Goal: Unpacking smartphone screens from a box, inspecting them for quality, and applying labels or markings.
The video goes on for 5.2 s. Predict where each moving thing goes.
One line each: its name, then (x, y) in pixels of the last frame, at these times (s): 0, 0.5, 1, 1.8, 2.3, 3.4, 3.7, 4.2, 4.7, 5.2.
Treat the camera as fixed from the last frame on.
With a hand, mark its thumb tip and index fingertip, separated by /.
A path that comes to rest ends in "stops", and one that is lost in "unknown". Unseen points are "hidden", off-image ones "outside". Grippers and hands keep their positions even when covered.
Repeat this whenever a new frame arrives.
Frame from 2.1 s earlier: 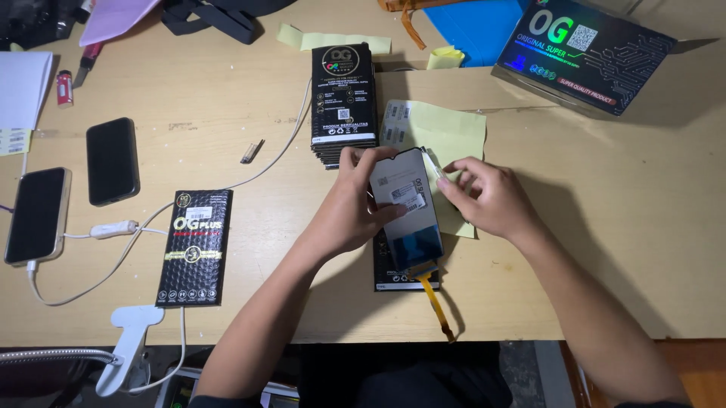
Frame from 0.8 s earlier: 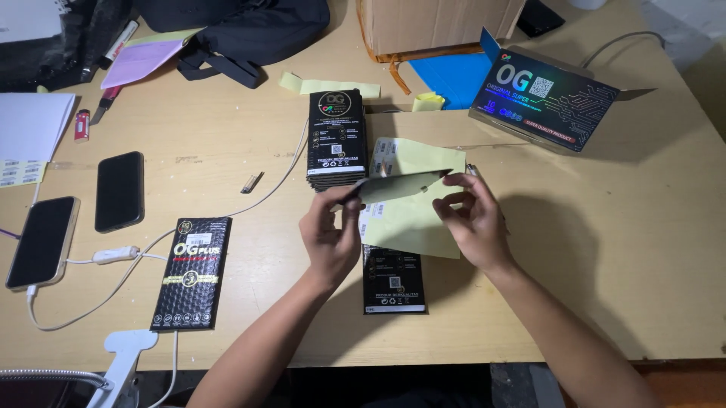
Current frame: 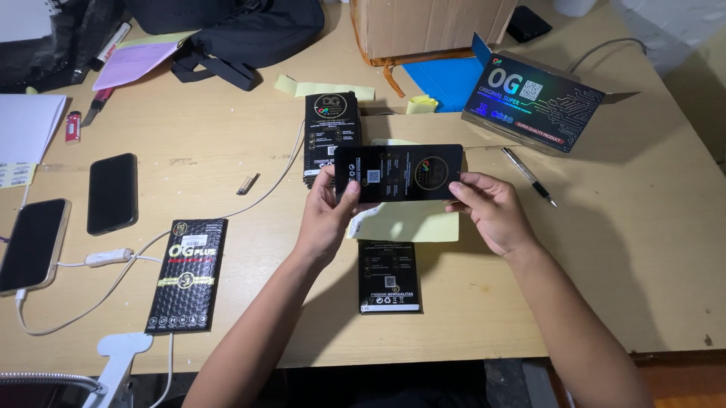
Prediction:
phone screen with orange flex cable: (399, 173) (401, 180) (374, 149) (400, 222) (401, 214) (408, 185) (417, 184) (422, 179) (380, 147) (372, 141)
black OG cardboard box: (533, 101) (533, 101) (533, 101) (533, 101) (533, 101) (533, 101) (533, 101) (533, 101) (533, 101) (503, 112)
left hand: (351, 186)/(349, 175) (377, 202)/(376, 183) (344, 182)/(332, 134) (365, 211)/(381, 209) (362, 187)/(379, 204) (366, 192)/(385, 170) (368, 195)/(391, 179) (361, 186)/(388, 166) (329, 175)/(343, 157) (318, 172)/(330, 153)
right hand: (455, 186)/(450, 181) (453, 180)/(463, 184) (420, 253)/(425, 250) (466, 186)/(464, 198) (474, 183)/(470, 195) (383, 246)/(386, 220) (433, 203)/(417, 189) (501, 171)/(469, 149) (568, 128)/(622, 129) (564, 134)/(566, 119)

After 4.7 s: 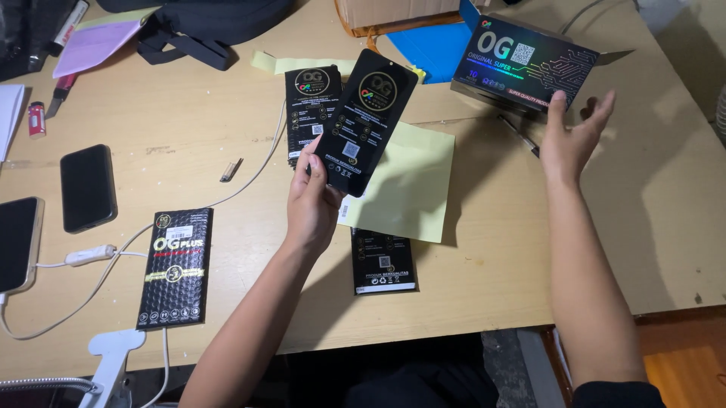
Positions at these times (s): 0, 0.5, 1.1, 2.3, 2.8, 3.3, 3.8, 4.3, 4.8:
phone screen with orange flex cable: (365, 122) (356, 116) (406, 146) (467, 148) (470, 135) (483, 128) hidden hidden hidden
black bubble sleeve: (383, 258) (383, 258) (383, 258) (323, 243) (276, 224) (372, 199) (376, 196) (534, 150) (450, 157)
black OG cardboard box: (526, 63) (492, 78) (434, 115) (434, 115) (434, 115) (434, 115) (434, 115) (424, 131) (433, 138)
left hand: (313, 155)/(327, 135) (300, 152)/(313, 132) (378, 194)/(364, 167) (349, 276)/(319, 200) (299, 254)/(275, 174) (385, 231)/(376, 150) (393, 213)/(371, 149) (390, 205)/(384, 168) (383, 200)/(379, 163)
right hand: (560, 93)/(615, 92) (556, 100)/(558, 83) (515, 138)/(515, 102) (497, 135)/(521, 103) (505, 128)/(539, 99) (520, 134)/(558, 111) (405, 214)/(414, 163) (548, 143)/(578, 154) (467, 152)/(430, 144)

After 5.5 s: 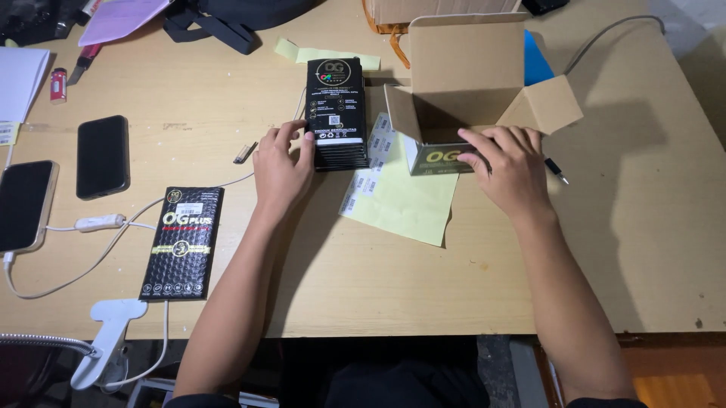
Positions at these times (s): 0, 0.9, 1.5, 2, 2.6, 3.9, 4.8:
phone screen with orange flex cable: hidden hidden hidden (519, 146) (418, 154) (429, 140) (497, 104)
black bubble sleeve: (335, 102) (439, 174) (382, 202) (381, 209) (378, 223) stops
black OG cardboard box: (471, 122) (490, 107) stops
left hand: (310, 135)/(304, 125) (379, 182)/(386, 170) (405, 226)/(424, 166) (414, 239)/(407, 180) (397, 190)/(400, 185) (427, 215)/(423, 209) (439, 249)/(455, 242)
right hand: (459, 155)/(461, 131) (489, 156)/(491, 128) (439, 203)/(428, 199) (584, 126)/(573, 121) (426, 199)/(420, 181) (426, 198)/(427, 186) (493, 144)/(491, 140)

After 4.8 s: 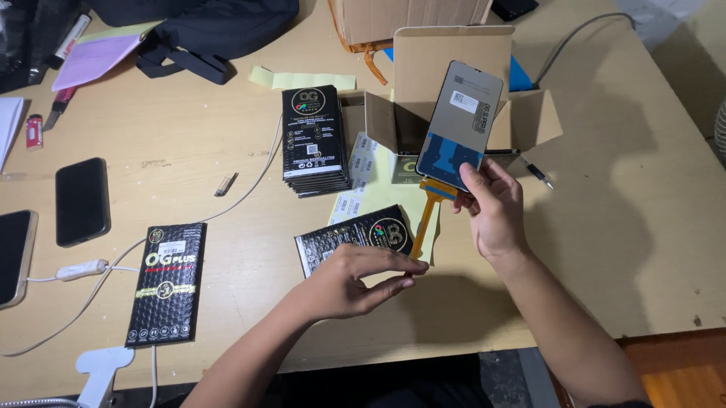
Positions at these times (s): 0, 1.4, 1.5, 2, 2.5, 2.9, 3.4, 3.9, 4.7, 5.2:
phone screen with orange flex cable: (459, 126) (354, 205) (345, 196) (395, 181) (372, 170) (371, 170) (365, 179) (374, 209) (379, 230) (379, 205)
left hand: (412, 279)/(428, 272) (296, 212)/(292, 206) (271, 197)/(271, 199) (367, 228)/(347, 161) (334, 213)/(326, 190) (335, 220)/(326, 192) (328, 227)/(320, 189) (345, 223)/(363, 192) (333, 196)/(355, 205) (332, 200)/(353, 198)
right hand: (463, 163)/(461, 159) (406, 220)/(408, 207) (399, 230)/(400, 216) (462, 169)/(468, 172) (404, 293)/(415, 296) (461, 227)/(467, 225) (448, 234)/(456, 229) (450, 209)/(457, 213) (464, 201)/(466, 204) (475, 206)/(481, 208)

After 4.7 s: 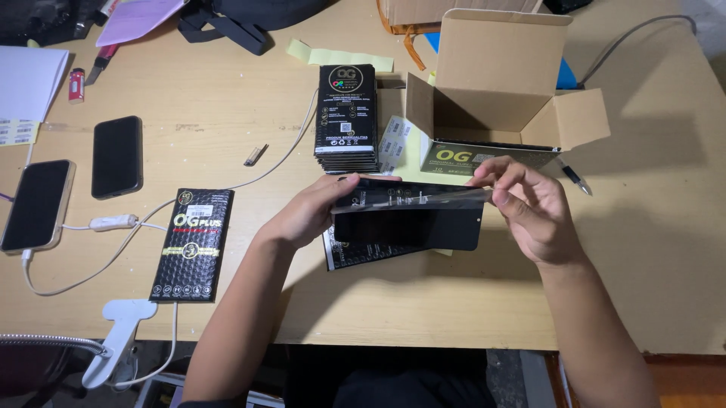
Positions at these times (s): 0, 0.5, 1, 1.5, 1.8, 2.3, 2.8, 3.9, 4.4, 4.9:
phone screen with orange flex cable: (408, 214) (408, 190) (418, 156) (435, 174) (435, 174) (459, 212) (403, 169) (337, 137) (346, 141) (347, 141)
yellow label sheet: (408, 161) (408, 161) (408, 161) (408, 161) (408, 161) (408, 161) (408, 161) (406, 180) (395, 172) (412, 180)
left hand: (368, 174)/(388, 186) (362, 180)/(382, 181) (356, 163)/(388, 142) (380, 181)/(412, 157) (375, 181)/(404, 160) (395, 227)/(435, 204) (378, 184)/(393, 159) (327, 154)/(340, 137) (331, 162)/(342, 149) (336, 160)/(350, 149)
right hand: (499, 193)/(501, 197) (513, 199)/(517, 202) (469, 195)/(473, 179) (456, 198)/(436, 172) (513, 167)/(489, 138) (505, 198)/(505, 172) (452, 210)/(441, 200) (368, 210)/(371, 211) (355, 212)/(370, 211) (364, 201)/(377, 203)

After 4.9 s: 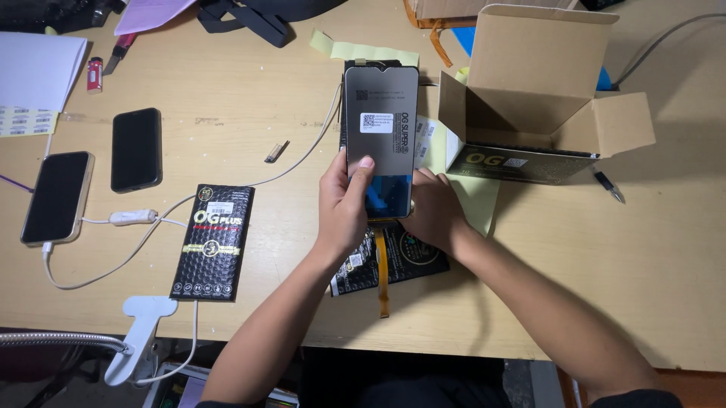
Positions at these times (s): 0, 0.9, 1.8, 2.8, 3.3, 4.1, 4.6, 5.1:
phone screen with orange flex cable: (380, 143) (420, 166) (460, 191) (410, 191) (431, 194) (439, 207) stops
ballpoint pen: (607, 185) (607, 185) (607, 185) (611, 175) (620, 212) (544, 237) stops
small white barcode sticker: hidden (470, 184) (450, 197) (404, 184) (427, 190) (443, 214) stops
left hand: (368, 162)/(382, 151) (417, 188)/(427, 163) (452, 221)/(454, 216) (418, 177)/(414, 169) (435, 201)/(421, 182) (455, 223)/(445, 185) stops
right hand: (389, 202)/(402, 205) (474, 190)/(480, 189) (467, 188)/(484, 181) (610, 184)/(612, 181) (537, 170)/(558, 182) (474, 199)/(492, 225) stops

